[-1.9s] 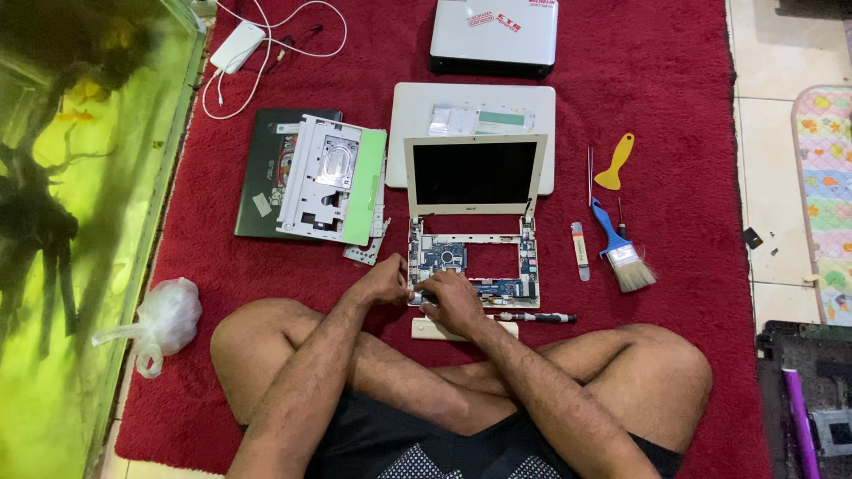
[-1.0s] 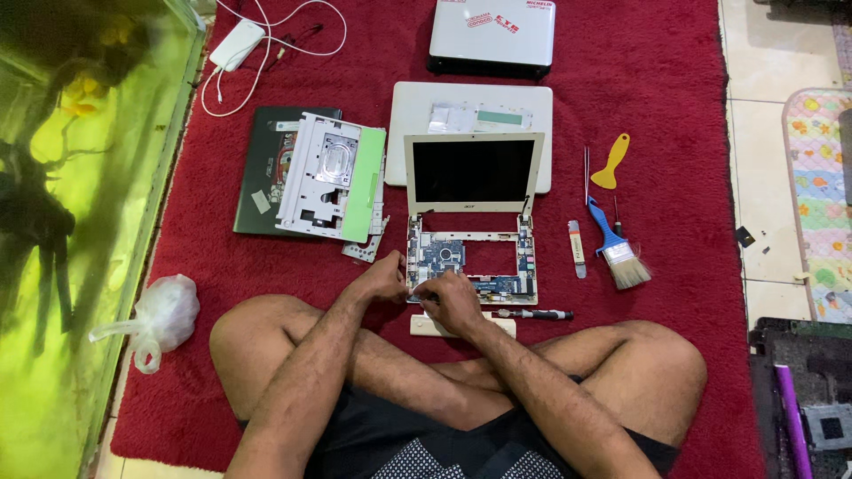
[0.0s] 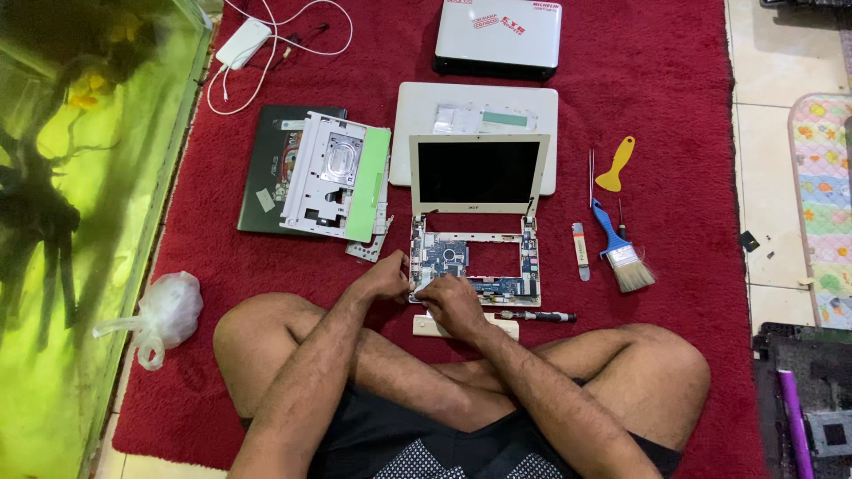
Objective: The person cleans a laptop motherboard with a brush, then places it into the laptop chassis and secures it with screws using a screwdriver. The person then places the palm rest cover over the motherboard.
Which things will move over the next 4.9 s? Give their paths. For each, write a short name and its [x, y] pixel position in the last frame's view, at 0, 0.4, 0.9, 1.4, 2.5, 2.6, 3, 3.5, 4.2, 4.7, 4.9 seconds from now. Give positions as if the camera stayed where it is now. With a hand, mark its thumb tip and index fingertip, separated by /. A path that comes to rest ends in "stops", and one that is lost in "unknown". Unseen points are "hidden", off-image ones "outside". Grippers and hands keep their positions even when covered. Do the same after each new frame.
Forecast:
black and silver precision screwdriver: [537, 317] [537, 317] [537, 317] [537, 317] [537, 317] [537, 317] [537, 317] [537, 317] [531, 306] [535, 256] [537, 255]
left hand: [414, 291]/[410, 269] [412, 287]/[409, 266] [407, 288]/[409, 264] [409, 288]/[408, 268] [405, 299]/[409, 266] [405, 299]/[409, 265] [407, 294]/[408, 264] [416, 288]/[413, 267] [395, 265]/[395, 253] [369, 253]/[370, 249] [374, 252]/[376, 247]
right hand: [424, 304]/[418, 298] [424, 303]/[420, 298] [423, 301]/[420, 299] [425, 301]/[421, 300] [418, 296]/[415, 290] [418, 295]/[414, 291] [418, 295]/[416, 289] [466, 279]/[462, 263] [533, 322]/[538, 310] [542, 271]/[533, 262] [544, 270]/[535, 259]

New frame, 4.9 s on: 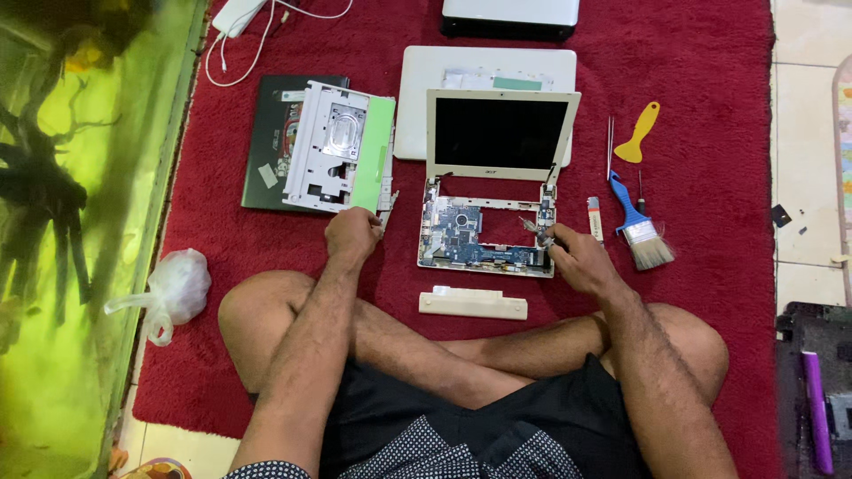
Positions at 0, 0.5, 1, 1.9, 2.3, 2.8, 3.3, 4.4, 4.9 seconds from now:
black and silver precision screwdriver: [546, 236] [547, 237] [543, 235] [502, 243] [501, 239] [494, 239] [458, 244] [404, 240] [386, 242]
left hand: [379, 232]/[380, 226] [376, 231]/[378, 232] [375, 229]/[376, 230] [444, 256]/[445, 249] [448, 251]/[448, 245] [445, 249]/[445, 245] [421, 245]/[418, 249] [428, 257]/[426, 250] [427, 259]/[426, 250]
right hand: [554, 250]/[545, 239] [553, 250]/[544, 242] [549, 250]/[541, 238] [500, 245]/[511, 238] [500, 241]/[512, 237] [494, 247]/[509, 233] [461, 247]/[471, 238] [418, 246]/[419, 236] [408, 246]/[405, 239]

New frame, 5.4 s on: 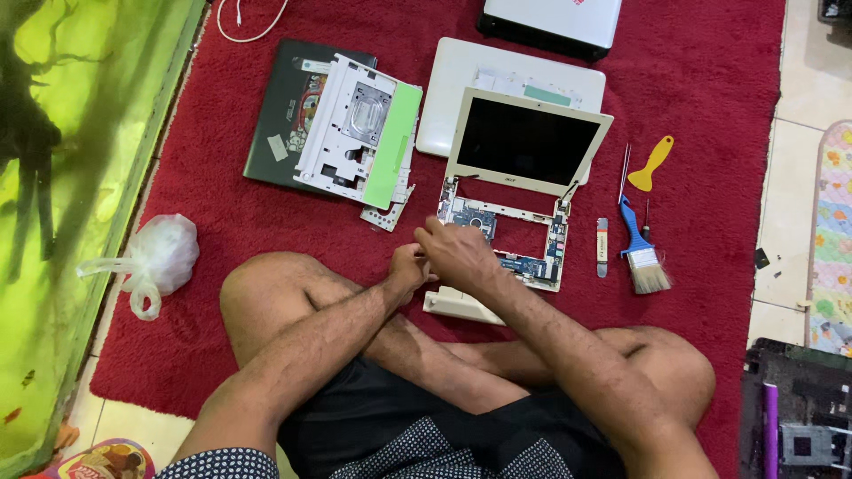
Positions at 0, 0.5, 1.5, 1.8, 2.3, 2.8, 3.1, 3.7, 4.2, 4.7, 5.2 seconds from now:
black and silver precision screwdriver: [427, 253] [427, 256] [430, 256] [432, 253] [504, 243] [570, 258] [562, 257] [551, 251] [544, 252] [551, 261] [547, 264]
left hand: [432, 258]/[435, 249] [433, 262]/[433, 251] [431, 260]/[434, 250] [433, 262]/[435, 253] [416, 235]/[413, 237] [395, 225]/[397, 222] [433, 212]/[428, 217] [486, 240]/[484, 238] [489, 240]/[484, 240] [482, 263]/[487, 259] [484, 275]/[485, 273]
right hand: [432, 254]/[424, 244] [434, 252]/[427, 243] [437, 248]/[433, 249] [439, 248]/[434, 245] [492, 251]/[498, 239] [572, 261]/[583, 250] [561, 263]/[573, 246] [545, 252]/[552, 243] [541, 255]/[550, 246] [544, 258]/[557, 251] [542, 266]/[550, 255]

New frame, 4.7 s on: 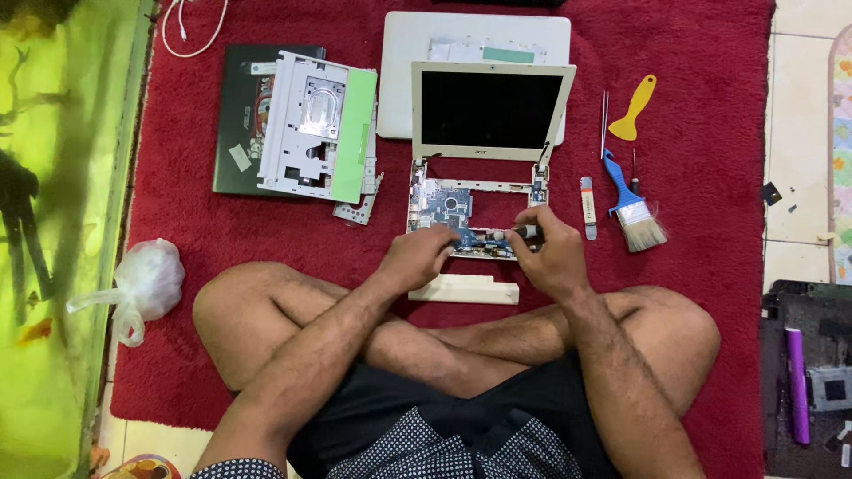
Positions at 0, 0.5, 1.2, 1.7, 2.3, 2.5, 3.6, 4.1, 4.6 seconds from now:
black and silver precision screwdriver: [514, 234] [511, 238] [492, 244] [474, 245] [469, 247] [473, 245] [469, 235] [461, 232] [491, 239]
left hand: [450, 245]/[457, 240] [457, 257]/[458, 255] [454, 262]/[455, 259] [452, 261]/[454, 256] [350, 212]/[352, 215] [348, 212]/[350, 216] [384, 213]/[380, 214] [440, 235]/[442, 221] [457, 245]/[459, 229]
right hand: [506, 233]/[518, 223] [507, 240]/[513, 228] [485, 251]/[485, 240] [472, 255]/[467, 238] [468, 249]/[467, 241] [473, 250]/[473, 239] [472, 250]/[466, 232] [465, 248]/[464, 239] [489, 249]/[482, 226]

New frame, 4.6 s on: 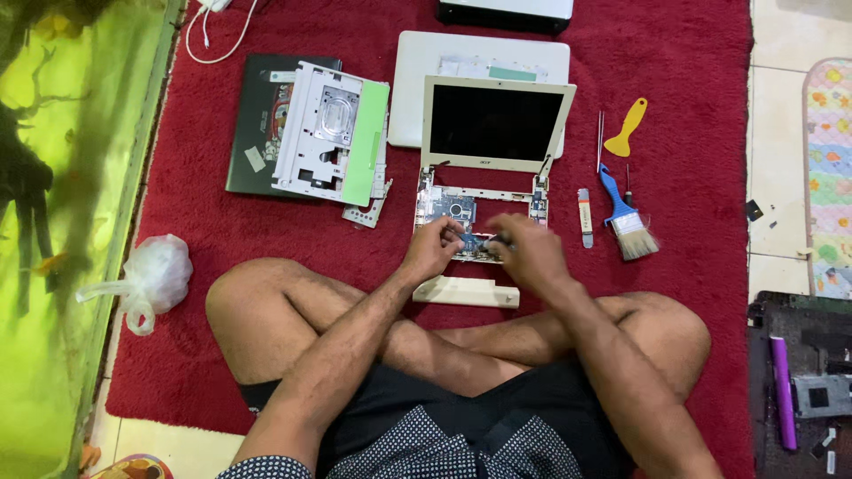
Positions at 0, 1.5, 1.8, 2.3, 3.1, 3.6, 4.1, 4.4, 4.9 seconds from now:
black and silver precision screwdriver: [495, 238] [568, 238] [559, 251] [549, 254] [535, 255] stops
left hand: [461, 246]/[463, 231] [485, 231]/[489, 232] [485, 247]/[492, 246] [487, 257]/[495, 255] [487, 259]/[494, 256] [487, 259]/[492, 255] [473, 229]/[481, 214] [448, 241]/[453, 226] [450, 259]/[454, 249]
right hand: [493, 248]/[488, 225] [547, 239]/[564, 219] [545, 252]/[551, 244] [539, 257]/[542, 249] [527, 259]/[532, 252] [524, 260]/[529, 253] [527, 254]/[532, 244] [528, 261]/[525, 229] [532, 260]/[529, 241]

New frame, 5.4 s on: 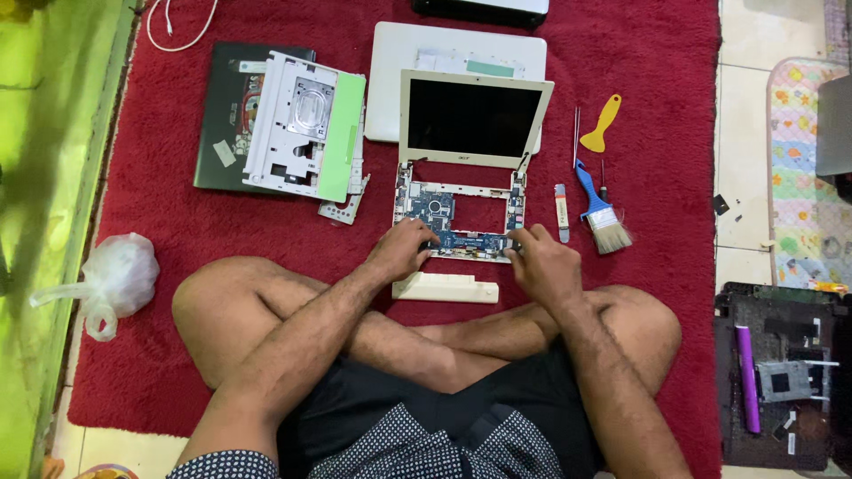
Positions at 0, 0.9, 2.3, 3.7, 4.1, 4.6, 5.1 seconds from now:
black and silver precision screwdriver: [514, 245] [555, 240] stops
right hand: [511, 255]/[510, 239] [450, 257]/[452, 252] stops

